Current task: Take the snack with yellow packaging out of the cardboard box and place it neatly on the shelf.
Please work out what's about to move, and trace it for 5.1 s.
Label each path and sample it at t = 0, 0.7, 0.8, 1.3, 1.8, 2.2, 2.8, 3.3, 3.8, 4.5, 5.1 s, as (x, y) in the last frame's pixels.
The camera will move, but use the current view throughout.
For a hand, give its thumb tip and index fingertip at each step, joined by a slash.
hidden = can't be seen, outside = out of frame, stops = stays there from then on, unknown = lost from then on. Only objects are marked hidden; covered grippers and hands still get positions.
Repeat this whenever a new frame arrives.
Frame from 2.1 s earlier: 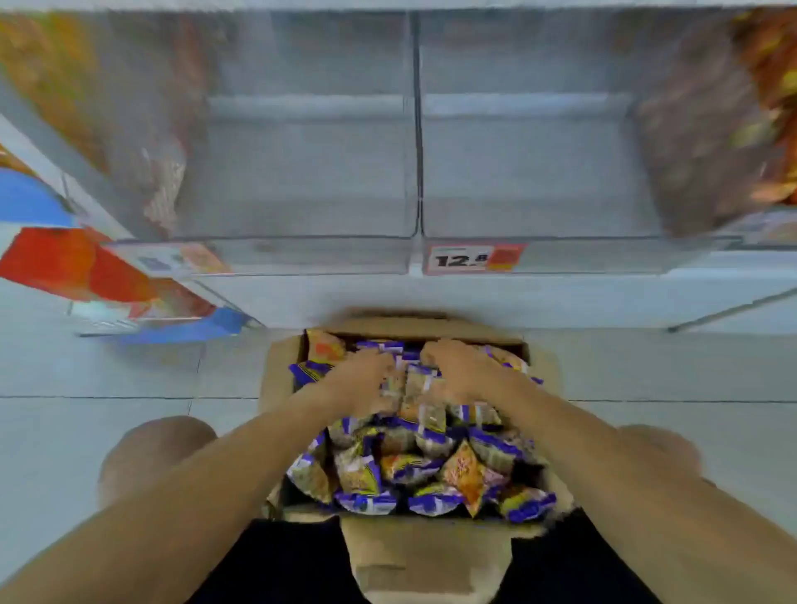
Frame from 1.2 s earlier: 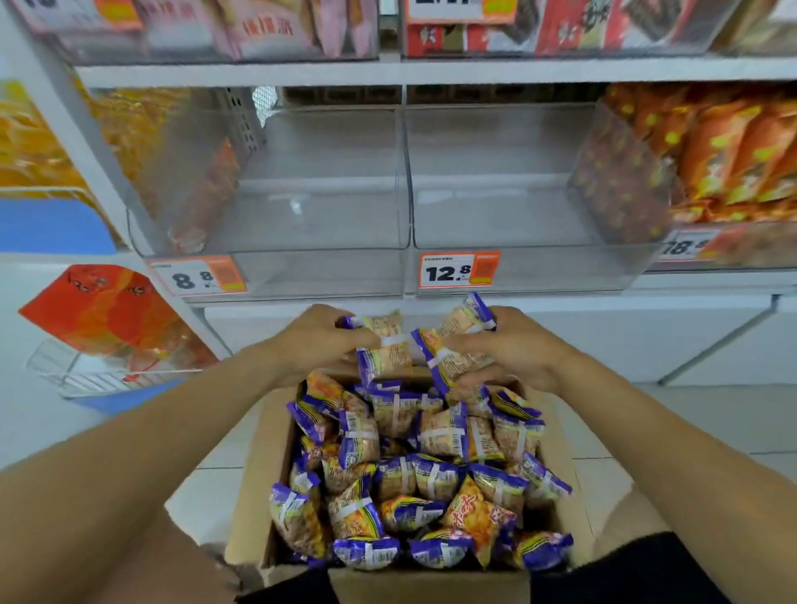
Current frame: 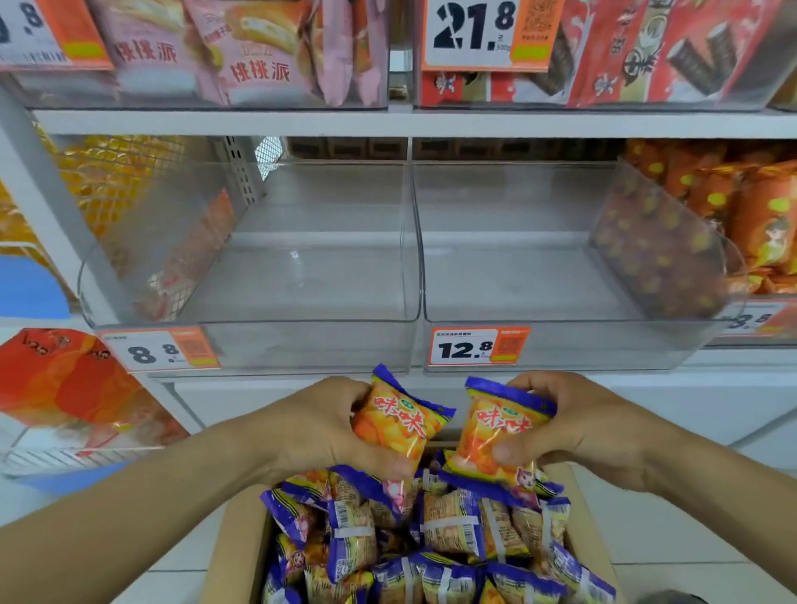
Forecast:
yellow snack packet with purple edges: (392, 436) (410, 405) (406, 395) (384, 346) (479, 263) (456, 228) (442, 206) stops
yellow snack packet with purple edges: (498, 436) (502, 385) (485, 383) (441, 363) (484, 317) (464, 224) (444, 242) stops
yellow snack packet with purple edges: hidden hidden hidden hidden hidden hidden hidden hidden hidden (455, 586) (464, 487)
yellow snack packet with purple edges: hidden hidden hidden hidden hidden hidden hidden hidden hidden (531, 592) (522, 472)
left hand: (413, 487)/(402, 423) (436, 384)/(437, 374) (455, 388)/(447, 364) (467, 360)/(435, 322) (494, 341)/(458, 252) (464, 340)/(424, 248) (457, 336)/(423, 241) (455, 332)/(418, 241) (480, 471)/(480, 459) (457, 603)/(443, 557) (457, 468)/(450, 461)
right hand: (500, 473)/(489, 410) (517, 423)/(498, 349) (497, 414)/(497, 337) (489, 382)/(484, 299) (485, 343)/(489, 264) (461, 241)/(459, 223) (444, 240)/(465, 220) (444, 240)/(466, 237) (486, 371)/(498, 362) (520, 603)/(522, 565) (514, 472)/(510, 448)

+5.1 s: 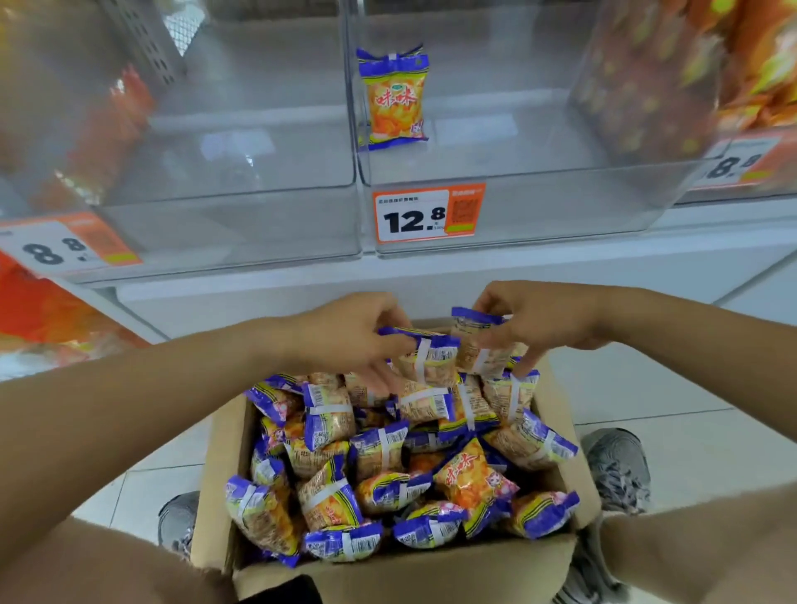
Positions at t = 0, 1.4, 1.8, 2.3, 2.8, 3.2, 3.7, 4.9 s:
yellow snack packet with purple edges: (421, 361) (397, 314) (386, 275) (352, 237) (340, 206) (409, 176) (452, 2) (395, 90)
yellow snack packet with purple edges: (482, 344) (489, 300) (470, 257) (422, 237) (395, 231) (433, 229) (445, 68) (401, 139)
left hand: (413, 344)/(408, 340) (377, 360)/(396, 316) (402, 261)/(406, 250) (413, 261)/(396, 216) (411, 247)/(377, 182) (437, 261)/(404, 141) (398, 203)/(359, 106) (397, 209)/(353, 115)
right hand: (473, 344)/(471, 323) (512, 333)/(470, 258) (483, 293)/(460, 235) (449, 257)/(439, 215) (428, 281)/(419, 167) (447, 280)/(436, 184) (438, 110)/(450, 62) (409, 137)/(424, 72)

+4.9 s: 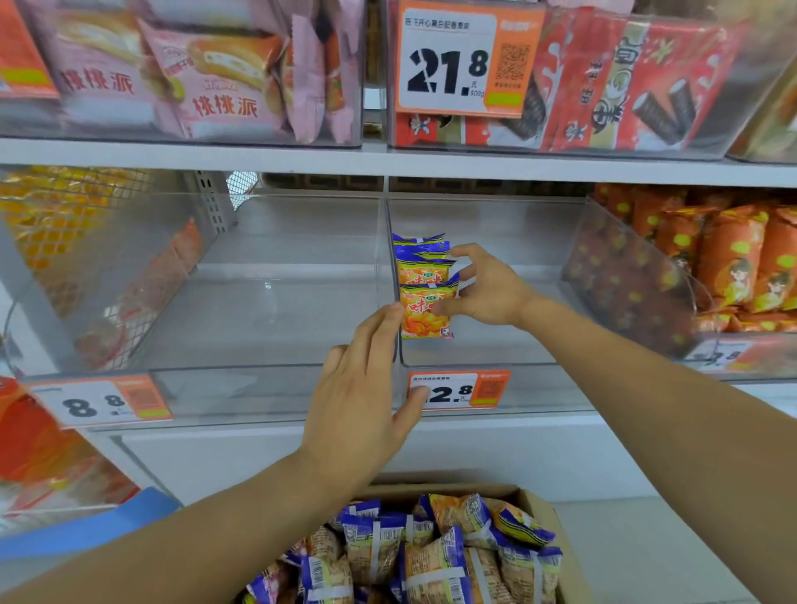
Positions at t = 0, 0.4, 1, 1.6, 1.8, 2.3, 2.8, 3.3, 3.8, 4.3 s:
yellow snack packet with purple edges: hidden hidden outside outside outside (392, 586) (419, 541) (393, 509) (396, 475) (397, 452)
yellow snack packet with purple edges: hidden hidden outside outside outside (496, 595) (482, 522) (464, 509) (492, 478) (482, 437)
left hand: (428, 384)/(397, 306) (396, 420)/(406, 411) outside outside outside outside/(391, 549) (410, 508)/(414, 498) (394, 531)/(377, 447) (388, 473)/(395, 462) (406, 459)/(403, 435)
right hand: (433, 309)/(446, 257) (409, 441)/(410, 437) outside outside/(412, 601) outside (489, 577)/(486, 558) (490, 533)/(474, 495) (482, 583)/(476, 462) (502, 537)/(490, 420) (499, 475)/(484, 400)

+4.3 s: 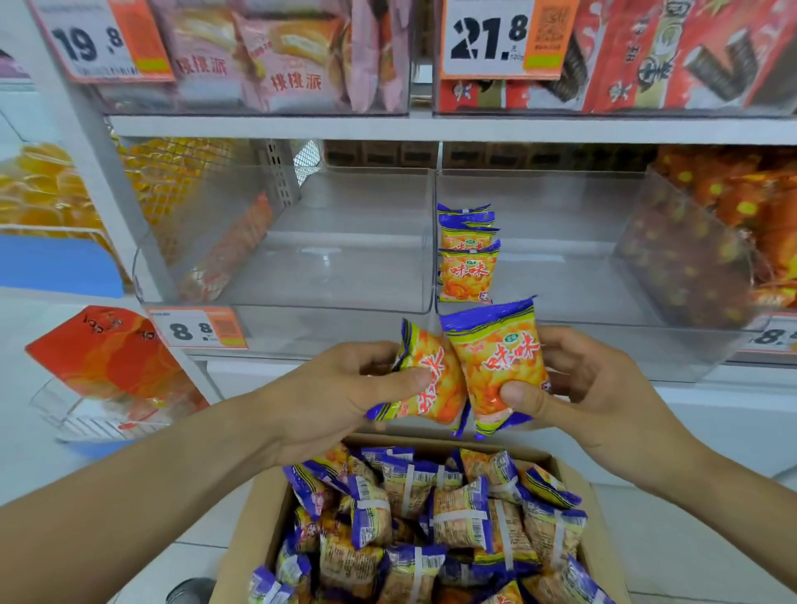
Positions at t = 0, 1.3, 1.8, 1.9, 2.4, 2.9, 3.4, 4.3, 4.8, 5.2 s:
yellow snack packet with purple edges: (423, 377) (413, 361) (438, 345) (435, 328) (455, 288) (466, 265) stops
yellow snack packet with purple edges: (498, 367) (453, 367) (482, 358) (488, 340) (491, 254) (467, 294) stops
yellow snack packet with purple edges: hidden hidden hidden hidden hidden hidden hidden outside (289, 593) (349, 409)
yellow snack packet with purple edges: hidden hidden hidden hidden hidden hidden hidden outside outside (443, 434)
left hand: (431, 382)/(432, 370) (458, 355)/(447, 331) (484, 364)/(485, 294) (492, 354)/(479, 272) (456, 346)/(430, 255) (457, 338)/(433, 256) (445, 315)/(431, 261) (337, 600)/(342, 527) (302, 583)/(276, 555) (344, 397)/(348, 390)
right hand: (511, 400)/(505, 342) (488, 369)/(475, 350) (489, 391)/(480, 295) (497, 374)/(493, 293) (491, 269)/(501, 220) (471, 310)/(462, 261) (526, 217)/(523, 209) outside (411, 598)/(424, 578) (442, 392)/(436, 412)

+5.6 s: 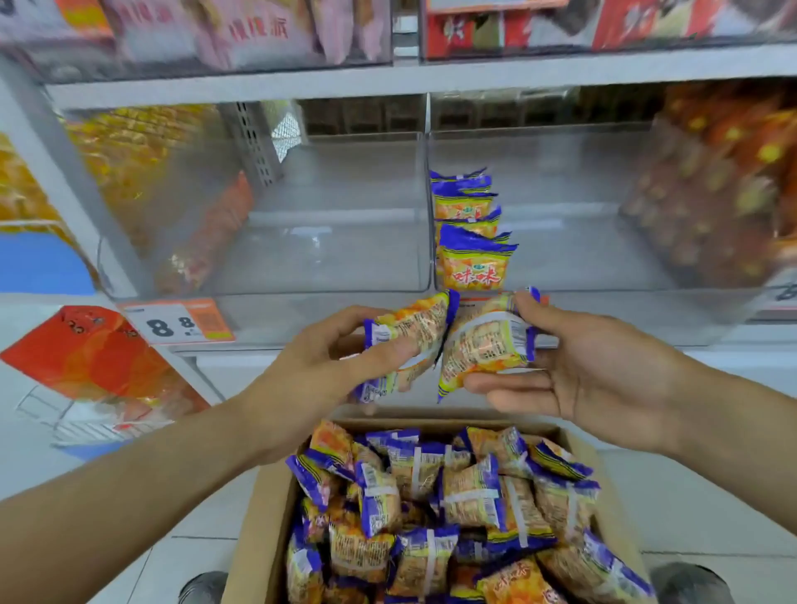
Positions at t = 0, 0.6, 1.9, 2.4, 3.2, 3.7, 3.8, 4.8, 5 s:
yellow snack packet with purple edges: (405, 345) (455, 354) (443, 340) (493, 294) (524, 176) (512, 174) (512, 174) stops
yellow snack packet with purple edges: (486, 342) (528, 312) (455, 327) (516, 356) (518, 212) (514, 209) (514, 209) stops
left hand: (419, 347)/(409, 330) (467, 358)/(446, 330) (478, 373)/(449, 317) (521, 422)/(507, 287) (480, 309)/(445, 211) (472, 307)/(447, 212) (472, 306)/(447, 212) (473, 295)/(440, 218) (478, 301)/(484, 282)
right hand: (510, 297)/(475, 326) (546, 304)/(505, 302) (469, 406)/(475, 263) (526, 387)/(494, 292) (512, 218)/(529, 174) (511, 235)/(522, 176) (510, 235)/(522, 187) (546, 217)/(559, 181) (563, 257)/(570, 249)

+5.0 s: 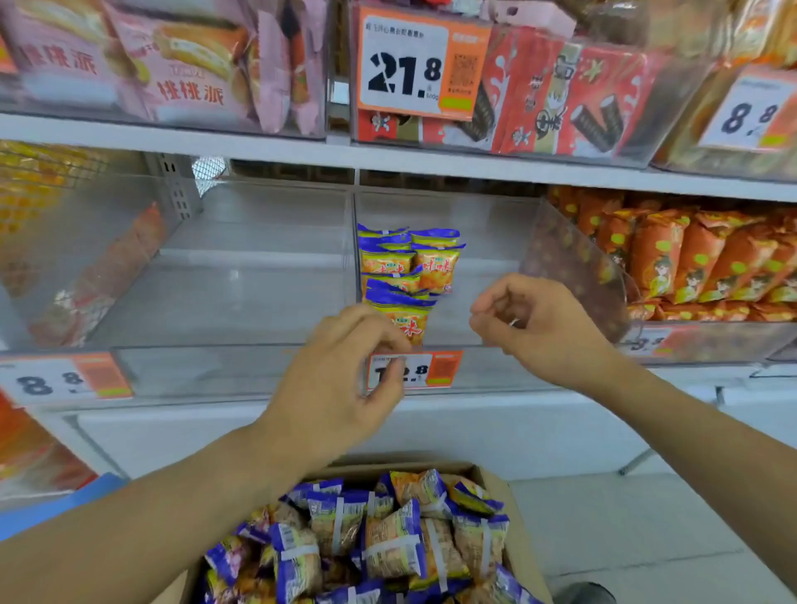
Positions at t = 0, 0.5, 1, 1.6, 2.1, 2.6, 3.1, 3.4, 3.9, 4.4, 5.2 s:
yellow snack packet with purple edges: hidden outside outside (380, 443) (389, 410) (383, 404) (382, 426) (375, 406) (421, 365) (453, 275) (445, 261)
yellow snack packet with purple edges: hidden outside (509, 598) (474, 453) (473, 407) (455, 405) (443, 416) (425, 426) (444, 434) (492, 287) (447, 300)
left hand: (400, 362)/(405, 345) outside/(392, 587) outside/(330, 593) (361, 448)/(375, 424) (384, 403)/(380, 373) (413, 440)/(389, 399) (440, 419)/(413, 380) (445, 456)/(417, 377) (444, 453)/(443, 384) (435, 372)/(399, 268) (399, 365)/(367, 271)
right hand: (473, 319)/(478, 313) outside/(488, 576) outside/(489, 550) (480, 446)/(474, 435) (485, 470)/(486, 409) (454, 470)/(467, 400) (477, 453)/(489, 372) (456, 480)/(458, 396) (468, 482)/(459, 339) (491, 324)/(500, 241) (449, 314)/(462, 254)

